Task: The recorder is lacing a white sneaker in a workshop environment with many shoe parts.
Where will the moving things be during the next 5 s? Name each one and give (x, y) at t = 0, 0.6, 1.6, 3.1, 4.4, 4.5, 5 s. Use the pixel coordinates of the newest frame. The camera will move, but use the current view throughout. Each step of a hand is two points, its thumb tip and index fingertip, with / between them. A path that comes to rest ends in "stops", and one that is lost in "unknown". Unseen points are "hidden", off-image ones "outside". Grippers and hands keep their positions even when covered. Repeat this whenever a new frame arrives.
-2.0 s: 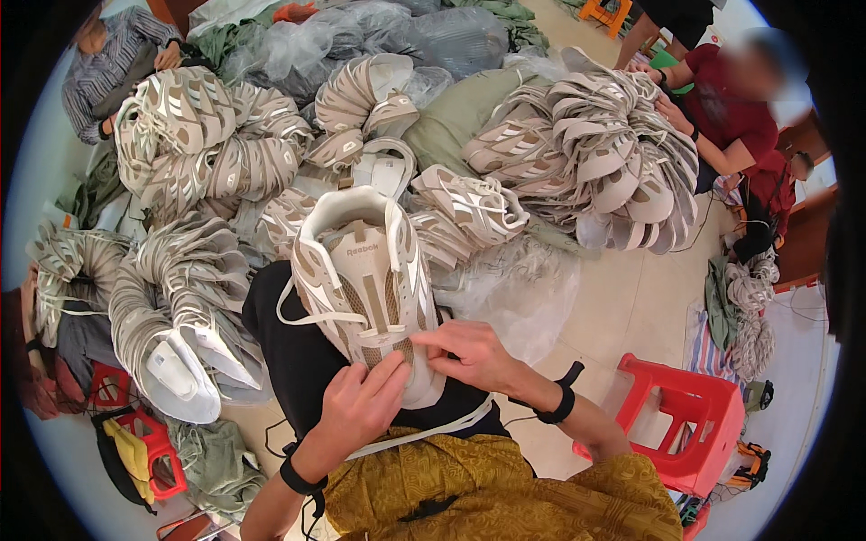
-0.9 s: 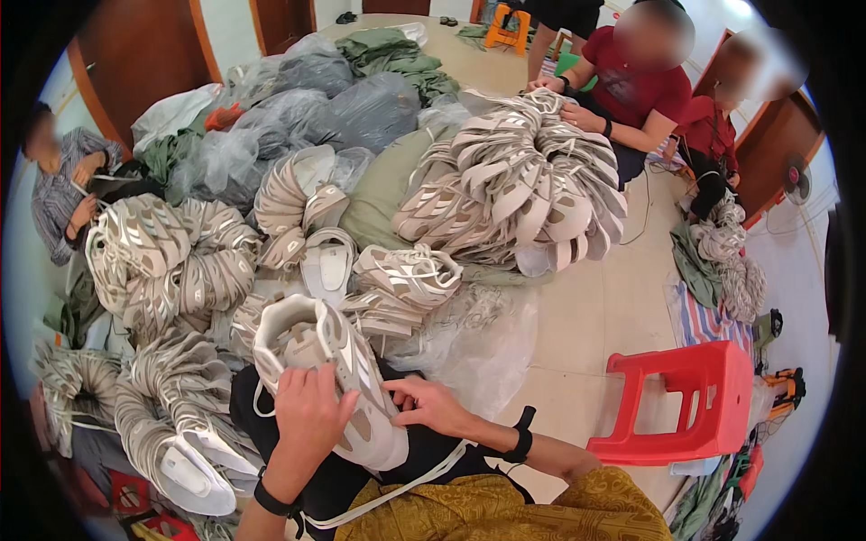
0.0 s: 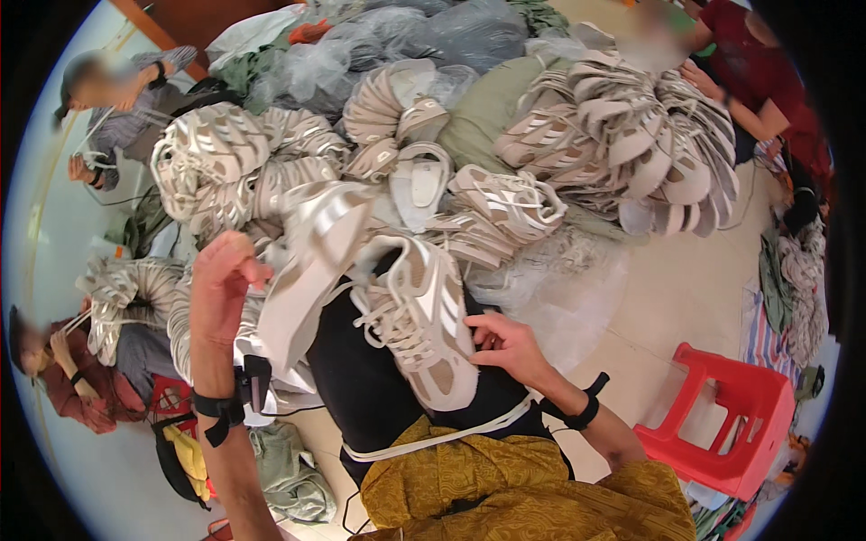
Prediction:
beige and white sneaker upper: (314, 264) (396, 209) stops
beige and white sneaker upper: (419, 322) (442, 322) (426, 321) (427, 325) (424, 325) (425, 325) (418, 325)
white flat shoelace: (390, 322) (421, 326) (418, 314) (424, 317) (409, 326) (411, 326) (398, 324)
left hand: (248, 241)/(249, 255) (409, 324)/(401, 296) (392, 339)/(386, 307) (414, 358)/(411, 355) (336, 320)/(341, 318) (327, 321)/(330, 318) (267, 259)/(286, 256)
right hand: (471, 363)/(466, 325) (491, 357)/(483, 308) (439, 311)/(416, 269) (456, 303)/(436, 291) (472, 367)/(468, 355) (482, 386)/(474, 378) (496, 405)/(498, 398)

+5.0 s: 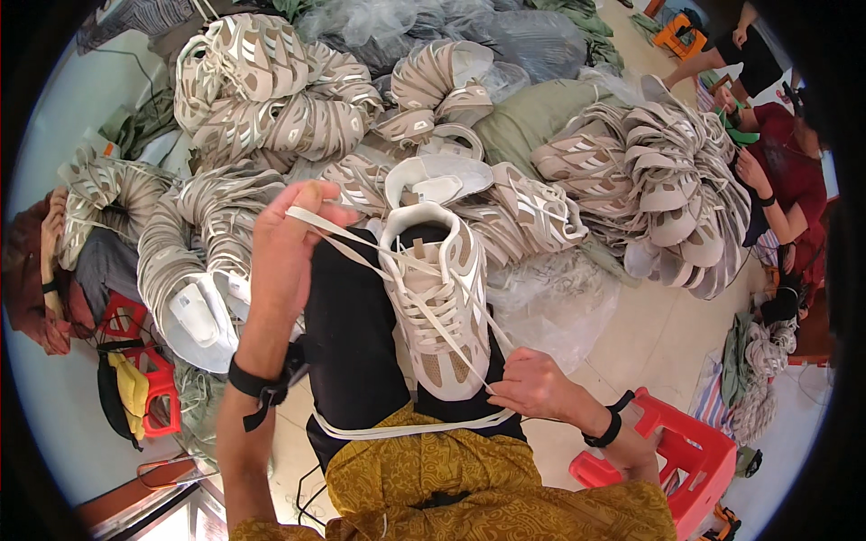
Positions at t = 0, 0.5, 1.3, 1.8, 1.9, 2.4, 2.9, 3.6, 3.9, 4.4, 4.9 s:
white flat shoelace: (419, 295) (433, 294) (426, 309) (422, 287) (424, 288) (428, 297) (431, 305) (435, 310) (446, 321) (458, 328) (456, 319)
left hand: (310, 182)/(330, 186) (259, 262)/(255, 250) (272, 142)/(301, 144) (343, 223)/(325, 200) (335, 228)/(328, 224) (356, 262)/(356, 258) (406, 307)/(409, 299) (407, 313)/(407, 301) (411, 311)/(409, 307) (407, 310)/(404, 308) (409, 301)/(407, 297)
right hand: (493, 399)/(499, 392) (528, 405)/(513, 394) (551, 412)/(542, 406) (526, 164)/(535, 132) (513, 229)/(514, 198) (454, 298)/(434, 288) (463, 341)/(447, 338) (458, 351)/(455, 341) (491, 406)/(481, 401) (559, 444)/(550, 439) (522, 420)/(511, 406)

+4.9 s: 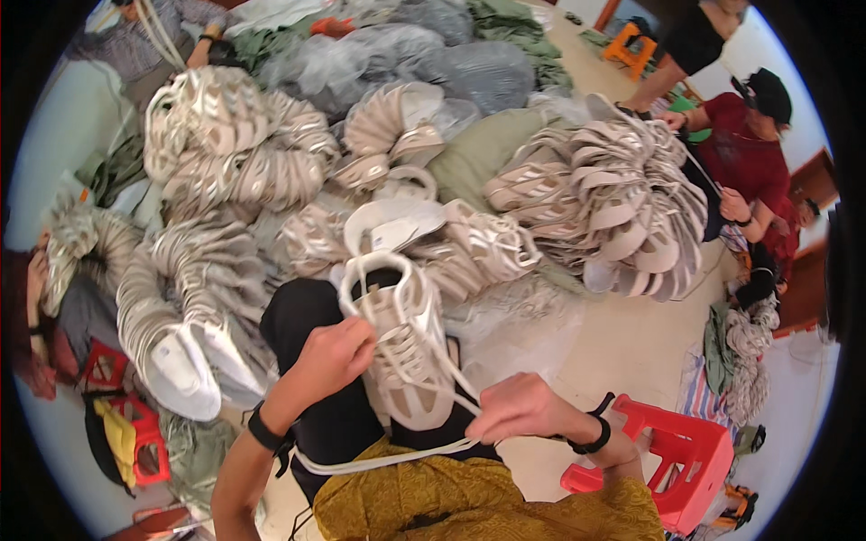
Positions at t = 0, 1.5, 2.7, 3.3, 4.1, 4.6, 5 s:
white flat shoelace: (409, 357) (401, 340) (403, 371) (414, 431) (390, 349) (406, 352) (393, 351)
left hand: (366, 345)/(364, 341) (361, 355)/(365, 349) (350, 391)/(363, 360) (450, 536)/(449, 522) (215, 264)/(207, 241) (391, 348)/(394, 333) (373, 326)/(373, 329)
right hand: (481, 441)/(468, 430) (371, 365)/(350, 332) (413, 482)/(402, 480) (365, 406)/(360, 394) (424, 354)/(408, 325) (430, 364)/(416, 317) (427, 339)/(399, 281)

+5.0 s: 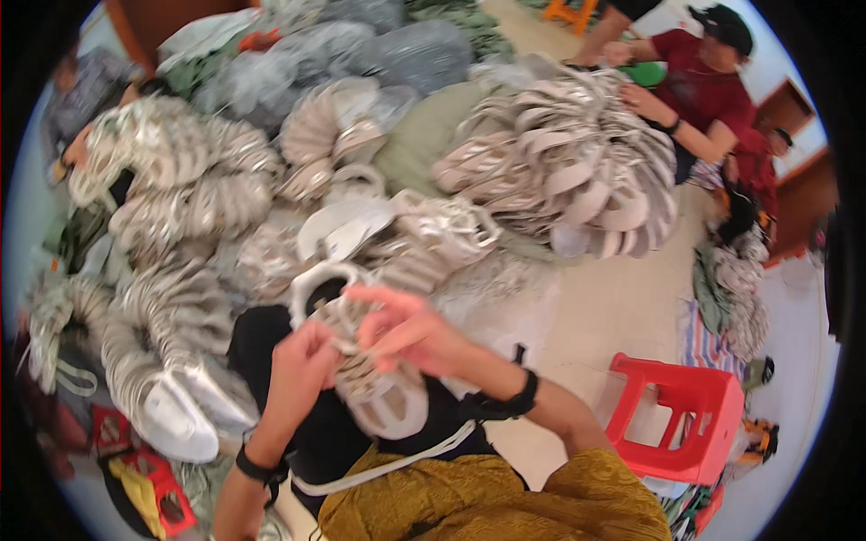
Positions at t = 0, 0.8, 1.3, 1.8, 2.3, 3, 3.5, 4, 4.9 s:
white flat shoelace: (356, 362) (351, 357) (356, 362) (352, 368) (338, 376) (348, 394) (357, 391) (364, 384) (360, 369)
left hand: (332, 339)/(333, 342) (318, 351)/(318, 345) (336, 363)/(332, 361) (340, 395)/(331, 411) (341, 429)/(334, 424) (406, 493)/(399, 488) (320, 431)/(326, 404) (331, 484)/(337, 469) (325, 346)/(323, 316)
right hand: (385, 347)/(349, 289) (379, 342)/(353, 336) (360, 349)/(350, 342) (360, 340)/(324, 329) (374, 347)/(335, 328) (370, 433)/(345, 409) (405, 496)/(400, 490) (375, 355)/(356, 350) (362, 338)/(349, 332)

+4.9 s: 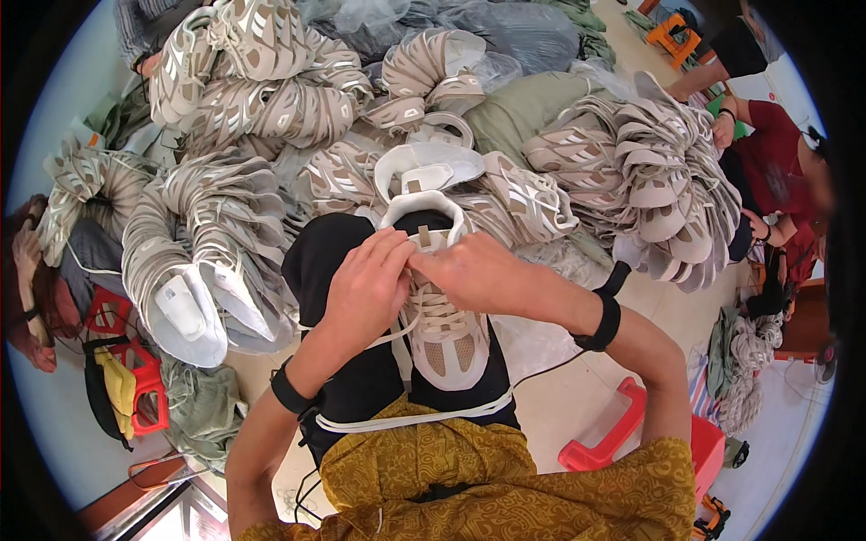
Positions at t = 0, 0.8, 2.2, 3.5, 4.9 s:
beige and white sneaker upper: (436, 291) (435, 288) (428, 285) (463, 291) (431, 289)
white flat shoelace: (429, 310) (423, 308) (417, 305) (448, 329) (439, 321)
left hand: (398, 276)/(410, 244) (393, 278)/(403, 255) (366, 276)/(378, 257) (465, 381)/(449, 380) (506, 461)/(492, 456)
right hand: (440, 278)/(429, 268) (437, 294)/(422, 277) (445, 315)/(416, 290) (428, 333)/(414, 325) (565, 422)/(553, 405)

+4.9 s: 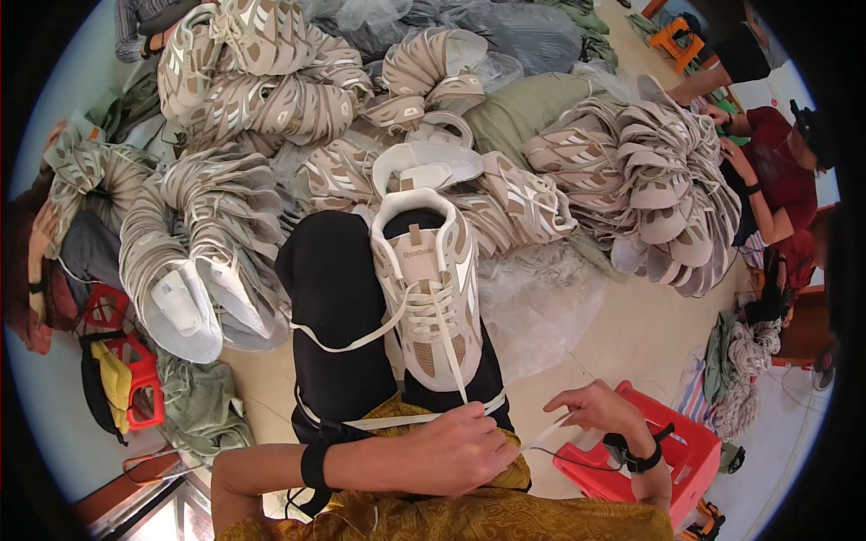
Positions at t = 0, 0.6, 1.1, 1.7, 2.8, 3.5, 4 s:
white flat shoelace: (436, 322) (428, 289) (429, 302) (432, 308) (441, 299) (466, 293) (445, 300)
left hand: (499, 465)/(485, 459) (360, 118)/(356, 112) (403, 272)/(400, 265) (397, 292)/(394, 287) (405, 283)/(402, 279) (414, 269)/(408, 273) (411, 294)/(400, 294)
right hand: (560, 426)/(549, 409) (563, 219)/(573, 169) (432, 256)/(418, 236) (470, 264)/(442, 248) (487, 325)/(469, 284) (719, 316)/(723, 259) (577, 292)/(576, 259)

